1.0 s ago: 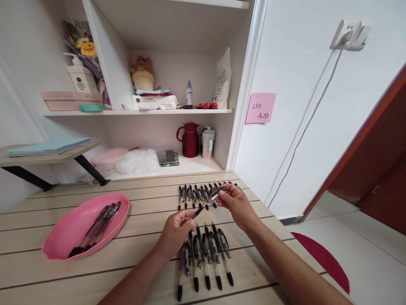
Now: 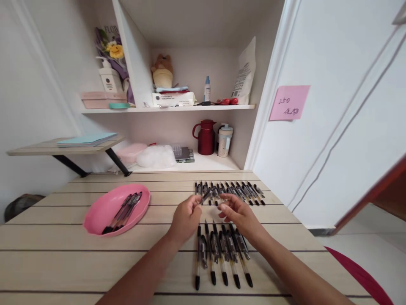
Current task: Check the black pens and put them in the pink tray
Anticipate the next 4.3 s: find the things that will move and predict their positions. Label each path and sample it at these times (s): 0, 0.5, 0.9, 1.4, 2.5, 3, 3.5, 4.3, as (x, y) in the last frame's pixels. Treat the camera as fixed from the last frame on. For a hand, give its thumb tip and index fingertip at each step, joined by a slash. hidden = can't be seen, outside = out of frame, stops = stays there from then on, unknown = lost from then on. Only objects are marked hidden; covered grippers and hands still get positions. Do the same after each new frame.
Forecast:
black gel pen: (203, 199) (122, 197) hidden hidden hidden hidden hidden hidden
black gel pen: (242, 260) (242, 260) (242, 260) (242, 260) (220, 213) (213, 201) (221, 209) (224, 219)
clear pen cap with black clip: (207, 195) (126, 193) hidden hidden hidden hidden hidden hidden
left hand: (200, 207)/(203, 201) (118, 207)/(118, 200) (188, 215)/(193, 212) (264, 300)/(260, 295) (207, 226)/(210, 223) (194, 209)/(192, 202) (203, 222)/(203, 213) (218, 226)/(226, 227)
right hand: (221, 207)/(219, 200) (227, 202)/(228, 206) (237, 225)/(237, 228) (245, 234)/(239, 232) (245, 248)/(240, 242) (239, 203)/(234, 196) (239, 196)/(235, 192) (241, 194)/(237, 192)

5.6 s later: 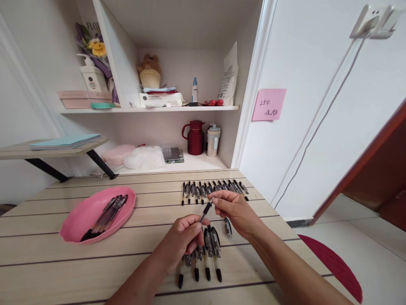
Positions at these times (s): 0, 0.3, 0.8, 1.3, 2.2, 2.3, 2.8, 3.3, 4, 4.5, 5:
black gel pen: (203, 216) (203, 217) (203, 218) (203, 216) (202, 216) (202, 216) (199, 215) (198, 215) (201, 204) (163, 190) hidden
clear pen cap with black clip: (228, 227) (228, 227) (228, 227) (228, 227) (228, 227) (228, 227) (228, 221) (217, 197) (210, 198) (170, 183) hidden
left hand: (201, 223)/(209, 224) (203, 224)/(210, 224) (202, 224)/(209, 223) (202, 224)/(207, 221) (200, 224)/(206, 222) (199, 225)/(206, 225) (197, 223)/(202, 218) (197, 223)/(202, 219) (199, 211)/(205, 204) (156, 201)/(161, 197) unknown
right hand: (214, 200)/(209, 198) (213, 200)/(210, 200) (210, 205)/(211, 203) (212, 205)/(212, 204) (212, 208)/(213, 206) (212, 207)/(214, 206) (223, 217)/(221, 211) (222, 189)/(222, 189) (211, 197)/(210, 195) (205, 206)/(205, 205) (210, 214)/(212, 219)

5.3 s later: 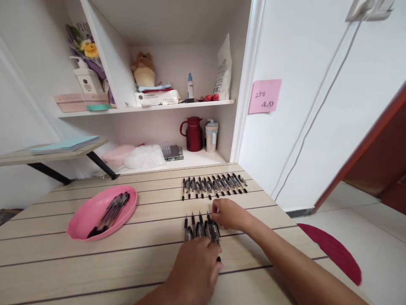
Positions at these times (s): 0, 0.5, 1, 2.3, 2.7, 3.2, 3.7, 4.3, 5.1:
black gel pen: (211, 227) (211, 227) (220, 229) (193, 200) (195, 201) (199, 205) (197, 204) (192, 204) (189, 201)
left hand: (218, 265)/(220, 260) (223, 271)/(223, 272) (212, 265)/(220, 265) (177, 218)/(178, 210) (179, 219)/(179, 212) (185, 220)/(185, 214) (193, 212)/(196, 206) (190, 214)/(193, 208) (188, 212)/(191, 206)
right hand: (215, 217)/(216, 218) (219, 222)/(216, 215) (221, 217)/(218, 211) (217, 190)/(217, 188) (218, 188)/(218, 185) (213, 198)/(213, 194) (210, 193)/(218, 203) (208, 195)/(211, 200) (207, 197)/(210, 201)

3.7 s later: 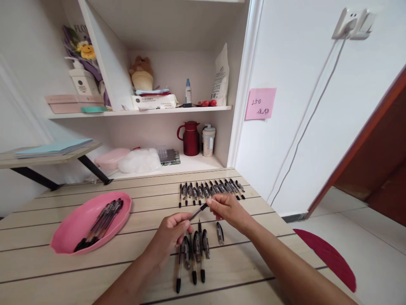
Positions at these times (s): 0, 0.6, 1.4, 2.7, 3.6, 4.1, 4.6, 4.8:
black gel pen: (195, 214) (191, 214) (188, 210) (188, 212) (189, 214) (188, 214) (97, 202) (95, 209)
clear pen cap with black clip: (220, 233) (220, 233) (220, 233) (215, 210) (204, 206) (199, 208) (105, 196) hidden
left hand: (190, 221)/(193, 214) (187, 223)/(190, 216) (185, 220)/(188, 214) (182, 222)/(185, 215) (185, 223)/(189, 217) (179, 222)/(185, 219) (95, 207)/(94, 213) (128, 205)/(127, 204)
right hand: (209, 201)/(216, 211) (206, 202)/(208, 208) (205, 204)/(208, 209) (214, 209)/(211, 205) (203, 206)/(202, 207) (202, 206)/(201, 202) (203, 209)/(201, 212) (204, 212)/(203, 217)

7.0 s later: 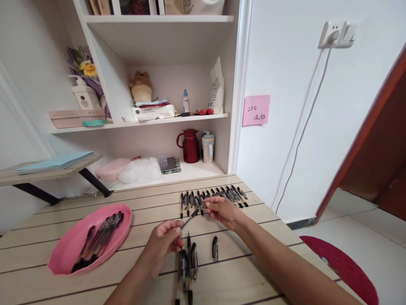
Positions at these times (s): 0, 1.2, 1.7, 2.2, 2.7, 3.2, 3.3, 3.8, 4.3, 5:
clear pen cap with black clip: (215, 248) (215, 248) (215, 248) (215, 248) (215, 248) (215, 248) (215, 248) (215, 248) (213, 227) (208, 208)
left hand: (183, 229)/(183, 225) (186, 235)/(187, 227) (187, 238)/(189, 230) (186, 239)/(189, 231) (183, 238)/(186, 229) (180, 236)/(185, 229) (179, 236)/(184, 229) (180, 236)/(186, 229) (177, 234)/(179, 225) (178, 235)/(181, 227)
right hand: (205, 204)/(206, 203) (206, 212)/(206, 212) (207, 210)/(206, 212) (204, 214)/(208, 218) (202, 219)/(202, 218) (204, 215)/(204, 220) (202, 218)/(202, 216) (204, 215)/(209, 226) (210, 222)/(209, 218) (211, 202)/(213, 203)

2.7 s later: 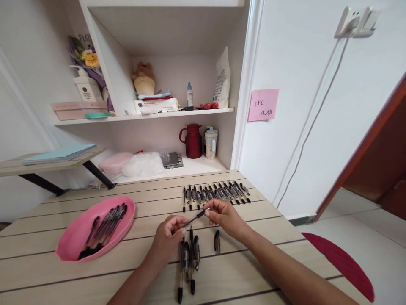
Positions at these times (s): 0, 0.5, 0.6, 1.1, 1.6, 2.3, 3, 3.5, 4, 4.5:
clear pen cap with black clip: (217, 241) (217, 241) (217, 241) (217, 241) (216, 221) (212, 202) (204, 212) (203, 214) (203, 212) (205, 217)
left hand: (185, 231)/(188, 222) (183, 228)/(188, 222) (182, 229)/(187, 222) (183, 229)/(189, 222) (179, 227)/(182, 218) (181, 228)/(183, 220) (184, 230)/(189, 223) (186, 231)/(192, 225) (186, 230)/(193, 223) (188, 234)/(196, 229)
right hand: (205, 213)/(205, 212) (207, 209)/(207, 214) (206, 212)/(205, 210) (207, 209)/(212, 220) (212, 216)/(212, 212) (214, 197)/(216, 198) (206, 209)/(205, 208) (205, 210)/(204, 210) (206, 208)/(204, 208) (201, 216)/(200, 215)

